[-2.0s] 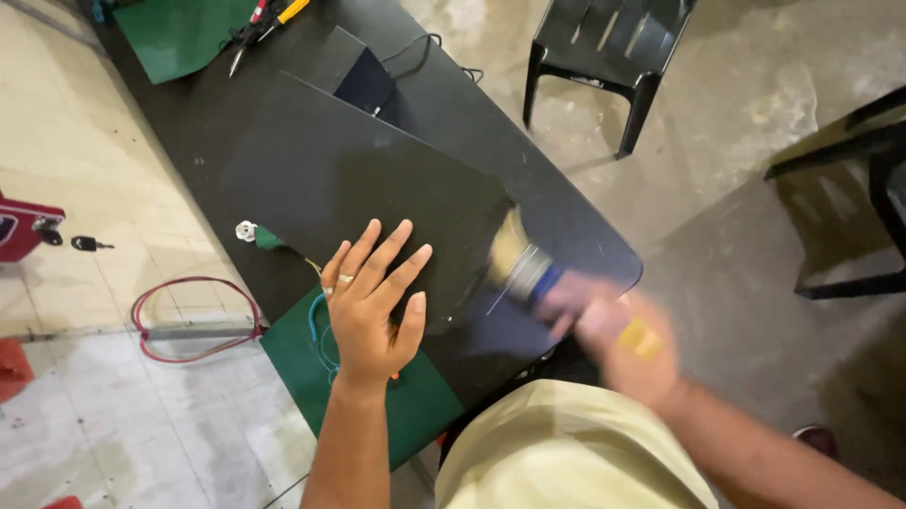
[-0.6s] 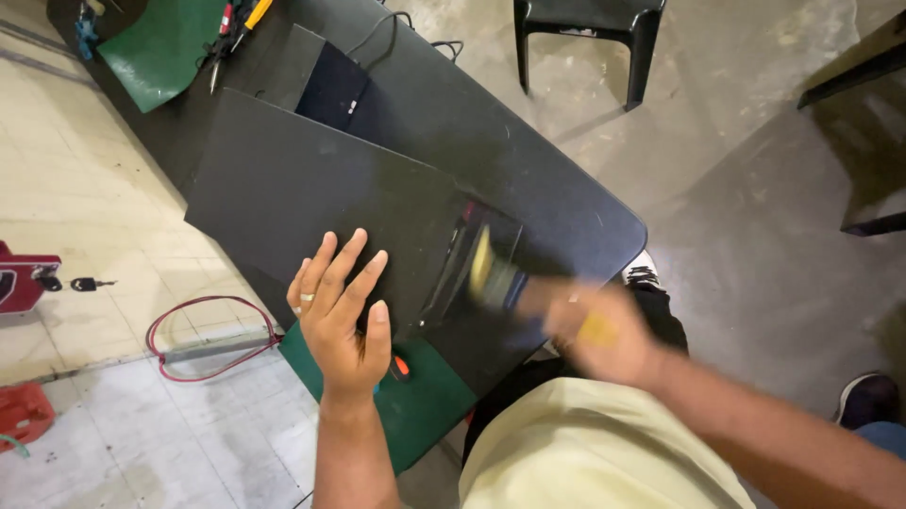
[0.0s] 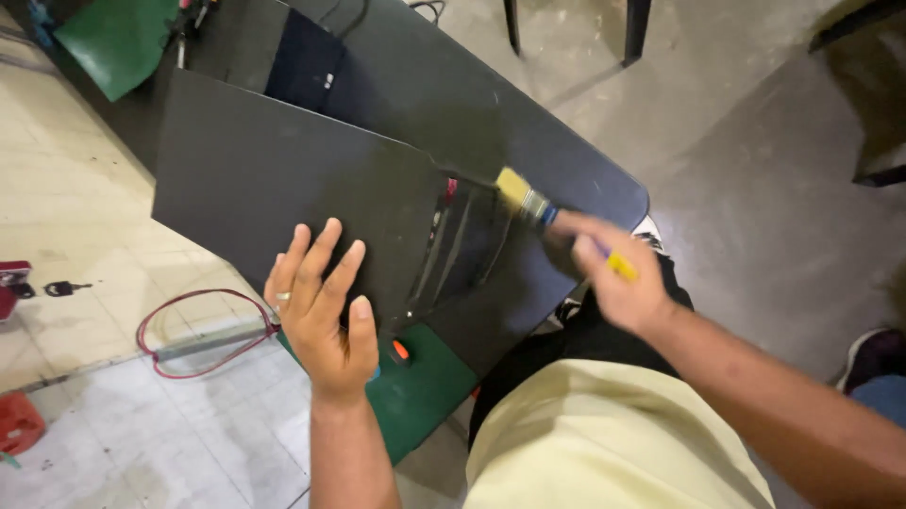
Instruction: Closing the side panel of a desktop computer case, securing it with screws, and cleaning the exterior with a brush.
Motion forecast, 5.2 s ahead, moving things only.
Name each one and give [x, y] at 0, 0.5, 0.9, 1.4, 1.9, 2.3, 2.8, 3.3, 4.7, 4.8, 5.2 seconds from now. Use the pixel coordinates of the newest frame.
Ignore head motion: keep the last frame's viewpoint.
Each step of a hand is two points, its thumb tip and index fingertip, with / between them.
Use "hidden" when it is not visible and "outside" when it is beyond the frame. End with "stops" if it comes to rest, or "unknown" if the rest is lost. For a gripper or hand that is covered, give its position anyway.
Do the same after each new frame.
black desktop computer case: [314, 205] [315, 208] [317, 210] [318, 203] [316, 200] [314, 201] [307, 212] [312, 205] [218, 239] [202, 249] [271, 222]
paintbrush with blue and yellow handle: [558, 221] [526, 323] [538, 277] [556, 251] [528, 305] [522, 305] [512, 350] [484, 287] [568, 233] [565, 228] [523, 152]
left hand: [361, 300]/[362, 247] [361, 302]/[363, 249] [362, 303]/[363, 250] [361, 305]/[364, 251] [356, 304]/[362, 252] [359, 305]/[364, 252] [357, 308]/[362, 253] [356, 301]/[364, 251] [372, 304]/[352, 253] [388, 306]/[351, 254] [376, 306]/[285, 310]
right hand: [568, 259]/[551, 239] [543, 326]/[527, 312] [564, 302]/[544, 290] [571, 279]/[558, 260] [543, 302]/[529, 302] [534, 294]/[522, 291] [520, 349]/[527, 353] [481, 292]/[464, 210] [530, 230]/[562, 249] [537, 226]/[568, 238] [519, 172]/[467, 166]

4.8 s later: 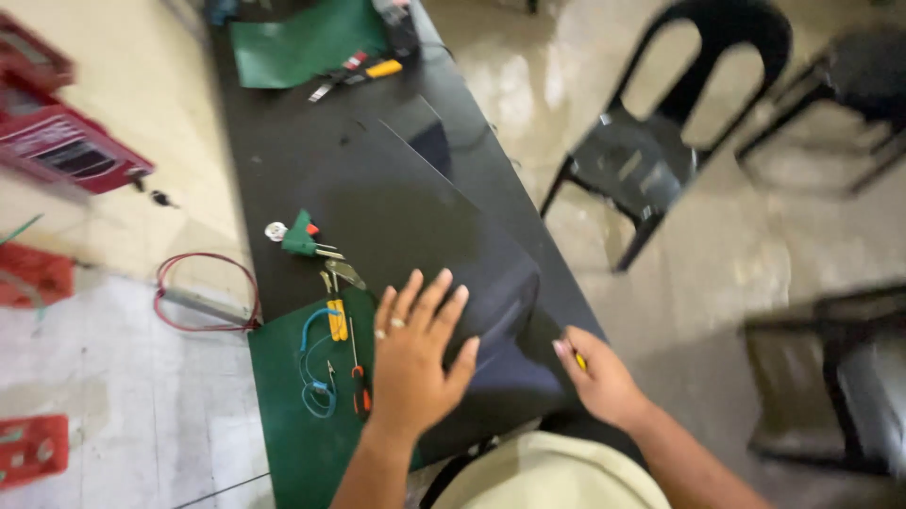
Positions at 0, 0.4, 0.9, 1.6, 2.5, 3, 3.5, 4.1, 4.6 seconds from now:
black desktop computer case: [413, 243] [419, 248] [420, 279] [415, 264] [436, 272] [436, 256] [443, 257] [433, 249] [433, 249]
paintbrush with blue and yellow handle: [576, 355] [571, 291] [539, 325] [572, 306] [527, 228] [581, 202] [550, 262] [568, 336] [566, 334]
left hand: [471, 340]/[466, 294] [450, 337]/[374, 308] [390, 363]/[360, 317] [387, 366]/[359, 325] [419, 367]/[383, 328] [430, 367]/[379, 307] [416, 370]/[372, 304] [416, 373]/[363, 303] [438, 416]/[418, 373]
right hand: [557, 344]/[574, 363] [562, 302]/[529, 280] [549, 333]/[520, 348] [610, 306]/[572, 308] [548, 248]/[520, 223] [604, 210]/[573, 200] [551, 285]/[540, 264] [552, 365]/[571, 340] [547, 362]/[556, 323]

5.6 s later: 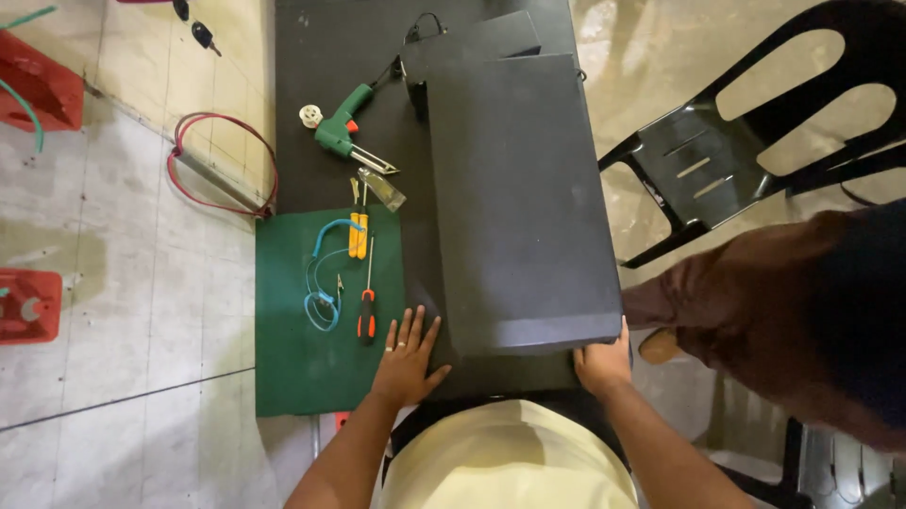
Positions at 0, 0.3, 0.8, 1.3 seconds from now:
paintbrush with blue and yellow handle: [589, 350] [588, 358] [505, 389] [430, 334]
left hand: [450, 370]/[438, 318] [452, 364]/[451, 349] [501, 396]/[507, 398] [437, 336]/[434, 340]
right hand: [575, 341]/[583, 319] [595, 368]/[590, 357] [528, 410]/[527, 402] [562, 390]/[570, 355]

